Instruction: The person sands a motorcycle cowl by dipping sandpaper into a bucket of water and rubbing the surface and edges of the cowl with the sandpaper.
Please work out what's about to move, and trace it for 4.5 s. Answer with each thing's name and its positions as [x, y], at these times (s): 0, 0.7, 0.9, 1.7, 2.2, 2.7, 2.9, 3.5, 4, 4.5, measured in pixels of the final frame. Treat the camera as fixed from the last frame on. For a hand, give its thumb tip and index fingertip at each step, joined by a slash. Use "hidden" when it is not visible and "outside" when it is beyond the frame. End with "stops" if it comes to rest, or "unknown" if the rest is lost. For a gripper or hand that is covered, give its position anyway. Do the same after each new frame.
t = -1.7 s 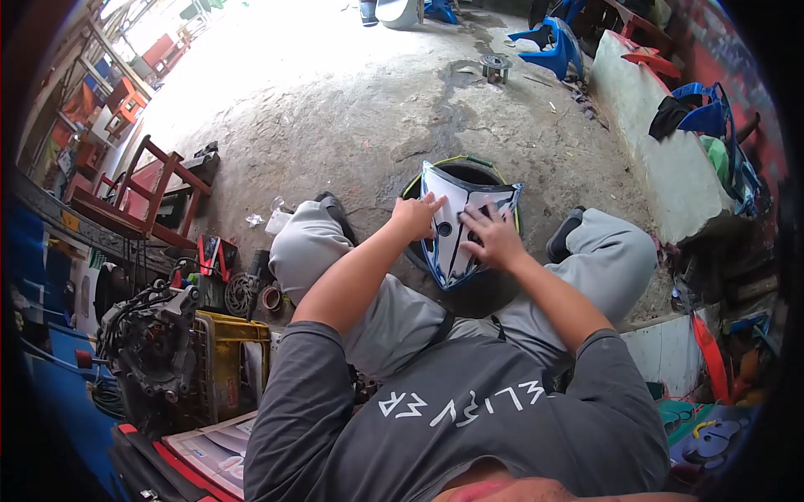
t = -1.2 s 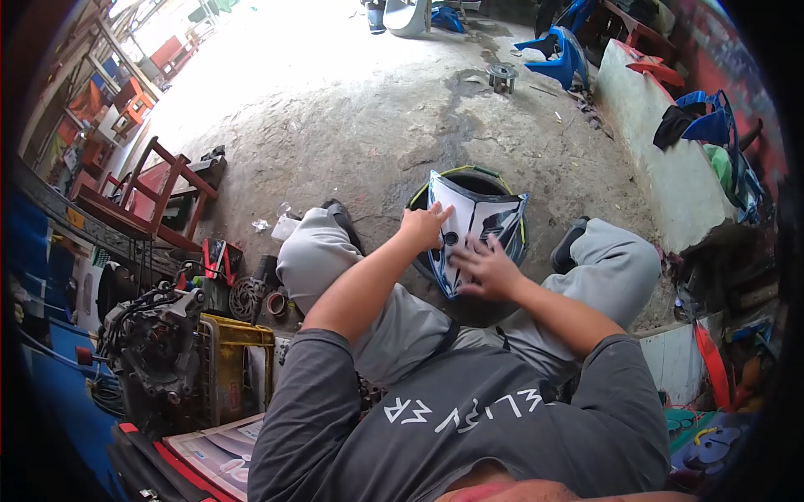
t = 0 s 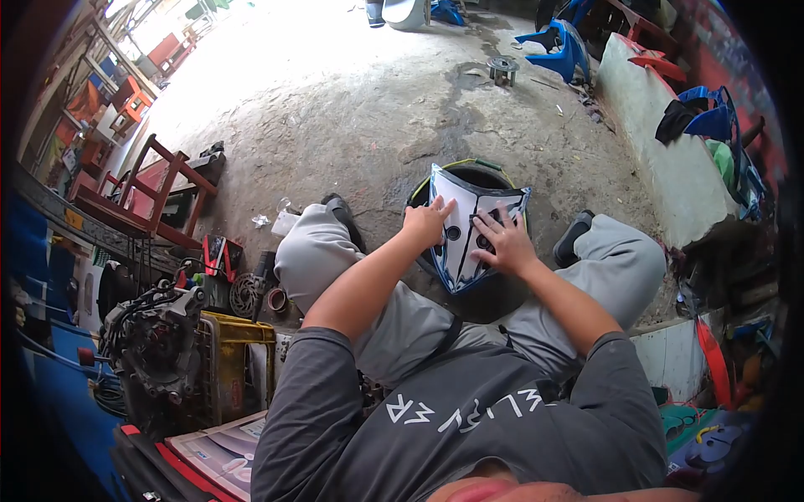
small dark sandpaper piece: [481, 217] [477, 224] [477, 224] [477, 223] [467, 247] [476, 217] [466, 231] [469, 233] [481, 207] [476, 229]
left hand: [440, 245]/[454, 199] [439, 243]/[453, 199] [438, 245]/[453, 200] [438, 246]/[454, 199] [439, 244]/[452, 200] [437, 239]/[451, 200] [446, 212]/[448, 196] [454, 202]/[449, 183] stops
right hand: [473, 255]/[474, 223] [470, 256]/[470, 227] [462, 284]/[453, 256] [471, 252]/[471, 224] [468, 285]/[463, 251] [481, 255]/[470, 229] [476, 273]/[461, 250] [470, 257]/[462, 236] [480, 227]/[478, 205] [478, 249]/[470, 229]

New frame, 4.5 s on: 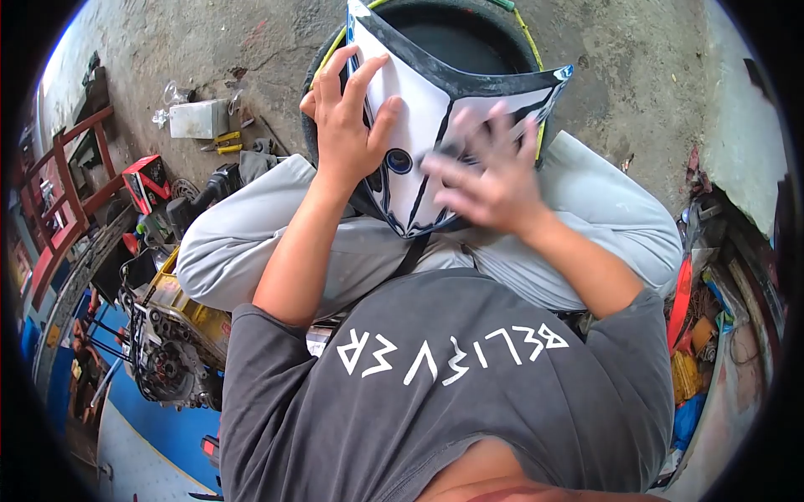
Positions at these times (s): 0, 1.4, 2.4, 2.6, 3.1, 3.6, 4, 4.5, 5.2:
white, black and blue motorcycle cowl: [437, 133] [432, 135] [436, 125] [438, 127] [405, 153] [424, 162] stops
small dark sandpaper piece: [442, 156] [521, 118] [551, 112] [549, 108] [529, 130] [520, 114] [501, 111] [479, 117] [472, 125]
left hand: [399, 100]/[383, 58] [395, 99]/[380, 54] [396, 95]/[384, 52] [402, 96]/[386, 53] [378, 108]/[351, 77] [449, 145]/[416, 60] [446, 142]/[399, 59] [438, 134]/[378, 60] [432, 131]/[373, 61]
right hand: [442, 196]/[428, 162] [507, 155]/[508, 128] [539, 120]/[550, 105] [539, 115]/[549, 103] [520, 144]/[528, 123] [530, 136]/[517, 104] [506, 125]/[503, 93] [488, 132]/[485, 102] [470, 143]/[471, 110]

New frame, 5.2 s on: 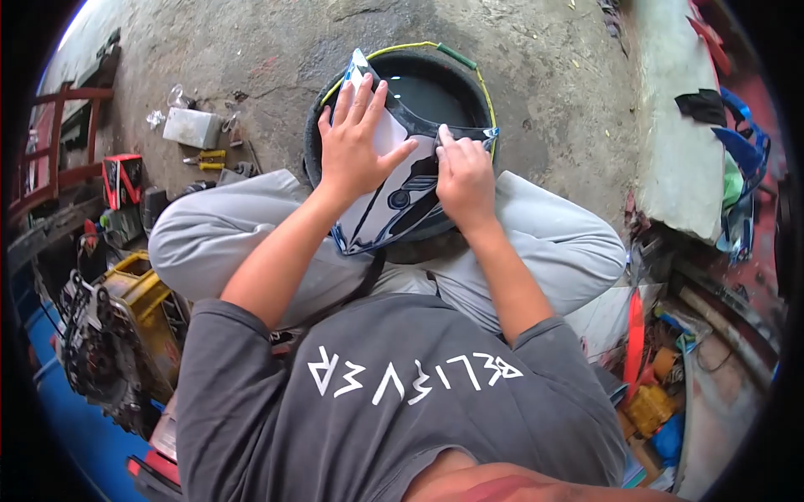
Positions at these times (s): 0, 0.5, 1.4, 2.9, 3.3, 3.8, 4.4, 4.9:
small dark sandpaper piece: [442, 139] [484, 136] [443, 138] [423, 119] [413, 123] [381, 87] [374, 74] [379, 80]
left hand: [413, 142]/[381, 84] [409, 140]/[383, 85] [411, 141]/[389, 87] [382, 118]/[364, 81] [373, 118]/[361, 85] stops
right hand: [440, 152]/[443, 129] [478, 141]/[482, 122] [443, 155]/[443, 138] [420, 133]/[423, 114] [415, 137]/[411, 116] [387, 99]/[381, 80] [382, 83]/[372, 65] [387, 94]/[378, 74]

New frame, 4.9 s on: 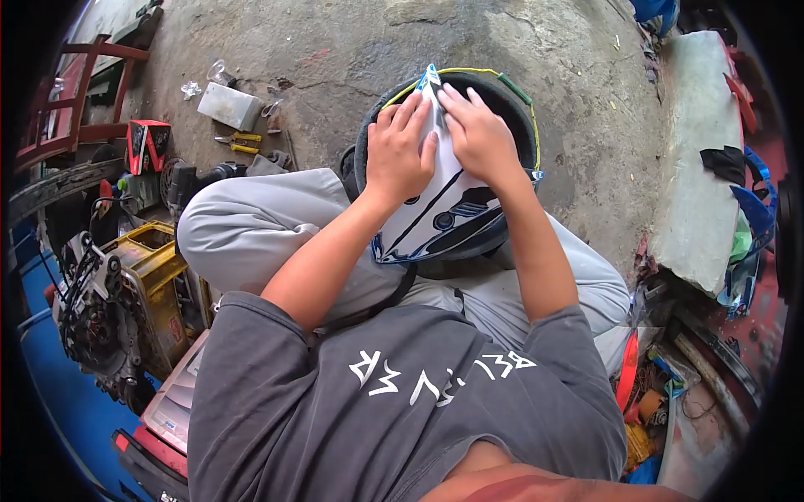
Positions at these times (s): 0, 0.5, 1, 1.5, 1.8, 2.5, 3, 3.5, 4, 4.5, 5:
small dark sandpaper piece: [443, 100] [458, 132] [438, 92] [440, 90] [463, 134] [490, 159] [480, 153] [485, 155] [505, 165] [524, 175] [493, 164]
right hand: [450, 117]/[442, 94] [463, 149]/[454, 123] [441, 104]/[438, 83] [446, 104]/[442, 83] [468, 151]/[461, 126] [491, 174]/[493, 151] [479, 171]/[482, 146] [483, 173]/[484, 147] [504, 181]/[508, 157] [518, 187]/[527, 167] [481, 180]/[491, 156]

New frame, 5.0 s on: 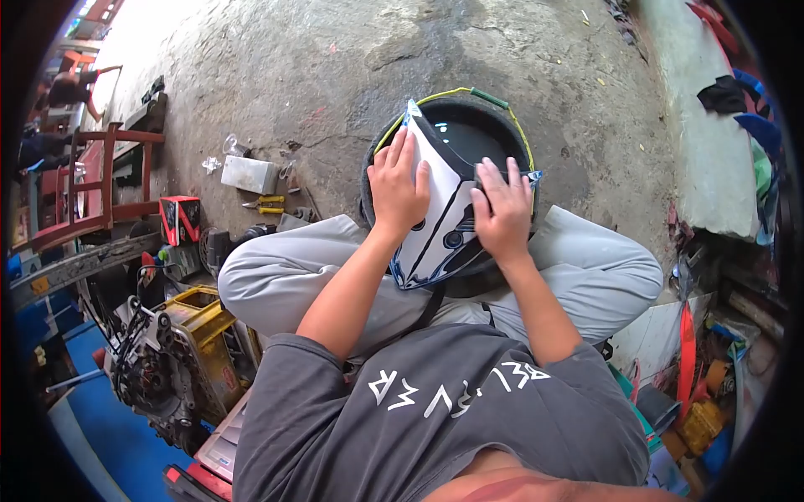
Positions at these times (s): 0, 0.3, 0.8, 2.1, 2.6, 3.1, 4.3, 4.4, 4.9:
small dark sandpaper piece: [481, 174] [443, 142] [444, 150] [423, 129] [429, 133] [435, 138] [449, 160] [481, 177] [457, 168]
right hand: [474, 192]/[477, 167] [447, 162]/[441, 141] [450, 169]/[443, 146] [427, 138]/[419, 121] [413, 119]/[412, 102] [437, 155]/[435, 130] [451, 183]/[448, 152] [482, 198]/[481, 166] [463, 193]/[464, 163]

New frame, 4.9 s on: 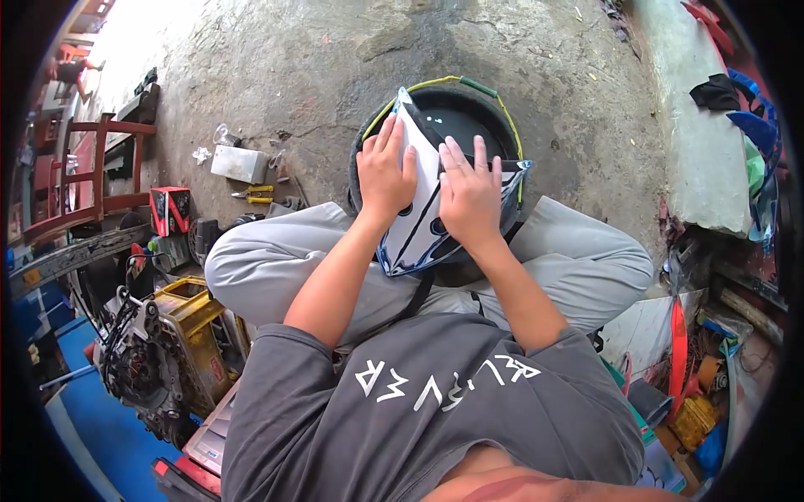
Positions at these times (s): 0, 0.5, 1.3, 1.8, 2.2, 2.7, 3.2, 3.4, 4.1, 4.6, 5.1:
white, black and blue motorcycle cowl: [435, 192] [438, 191] [437, 190] [438, 190] [435, 193] [434, 193] [436, 192] [436, 192] [437, 187] [437, 188] [447, 175]
small dark sandpaper piece: [445, 153] [476, 156] [488, 158] [441, 146] [467, 187] [425, 226] [449, 185] [412, 243] [421, 199] [427, 191] [460, 163]
left hand: [410, 152]/[398, 121] [410, 151]/[398, 121] [410, 150]/[398, 120] [408, 150]/[397, 120] [410, 149]/[397, 120] [411, 149]/[397, 120] [410, 149]/[399, 121] [407, 147]/[399, 122] [406, 147]/[397, 120] [407, 148]/[397, 122] [402, 133]/[379, 110]
right hand: [450, 178]/[451, 148] [474, 174]/[478, 148] [486, 169]/[483, 147] [437, 165]/[436, 139] [454, 208]/[456, 177] [425, 258]/[417, 226] [439, 210]/[441, 178] [412, 278]/[403, 250] [421, 219]/[419, 192] [416, 225]/[414, 195] [455, 191]/[450, 164]

